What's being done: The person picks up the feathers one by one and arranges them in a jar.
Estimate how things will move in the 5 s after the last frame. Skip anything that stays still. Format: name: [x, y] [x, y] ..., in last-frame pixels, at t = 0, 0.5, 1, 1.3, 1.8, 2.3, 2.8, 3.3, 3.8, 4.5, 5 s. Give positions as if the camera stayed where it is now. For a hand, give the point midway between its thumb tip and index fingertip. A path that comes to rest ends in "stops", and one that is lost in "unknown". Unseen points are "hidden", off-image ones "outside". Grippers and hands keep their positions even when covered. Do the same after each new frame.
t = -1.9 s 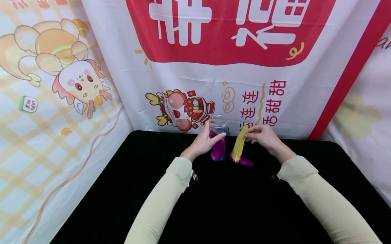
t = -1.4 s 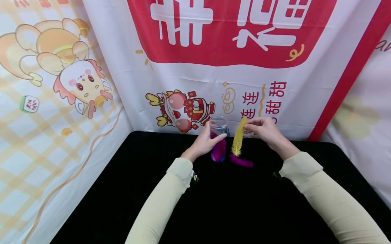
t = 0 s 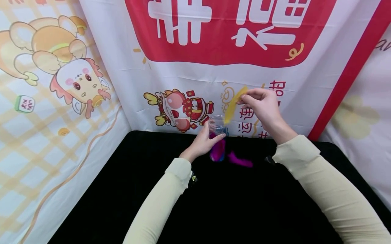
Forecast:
yellow feather: [233, 105] [227, 105] [223, 114] [222, 119] [219, 126] [215, 149] stops
right hand: [237, 94] [230, 95] [226, 104] [224, 109] [219, 117] [218, 116] [225, 115] [229, 133] [232, 148] [235, 156] [233, 156]

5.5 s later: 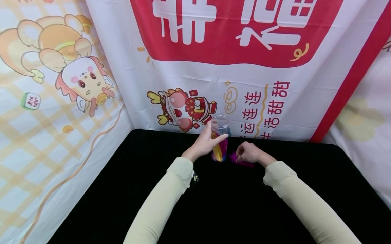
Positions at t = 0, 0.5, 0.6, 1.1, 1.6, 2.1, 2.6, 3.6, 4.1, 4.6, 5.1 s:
magenta feather: [241, 162] [241, 162] [241, 162] [243, 157] [244, 152] [246, 151] [246, 147] [246, 131] [245, 126] [244, 123] [244, 120]
right hand: [234, 159] [234, 160] [234, 159] [237, 151] [240, 146] [241, 143] [241, 140] [244, 124] [244, 118] [244, 115] [243, 113]

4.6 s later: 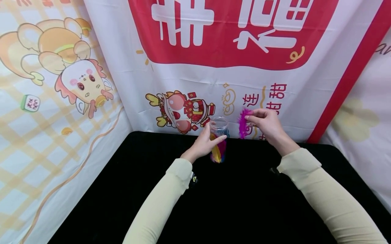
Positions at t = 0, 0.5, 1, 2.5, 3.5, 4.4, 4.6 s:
magenta feather: [243, 124] [242, 121] [240, 118] [222, 108] [220, 119] [221, 127] [221, 128]
right hand: [242, 116] [241, 114] [239, 110] [223, 100] [220, 112] [221, 118] [219, 118]

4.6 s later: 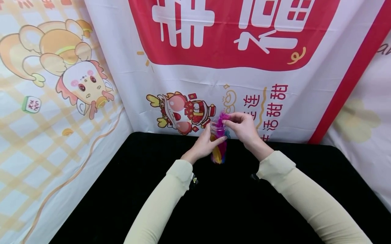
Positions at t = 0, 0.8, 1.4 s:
magenta feather: [221, 129] [221, 131] [219, 145]

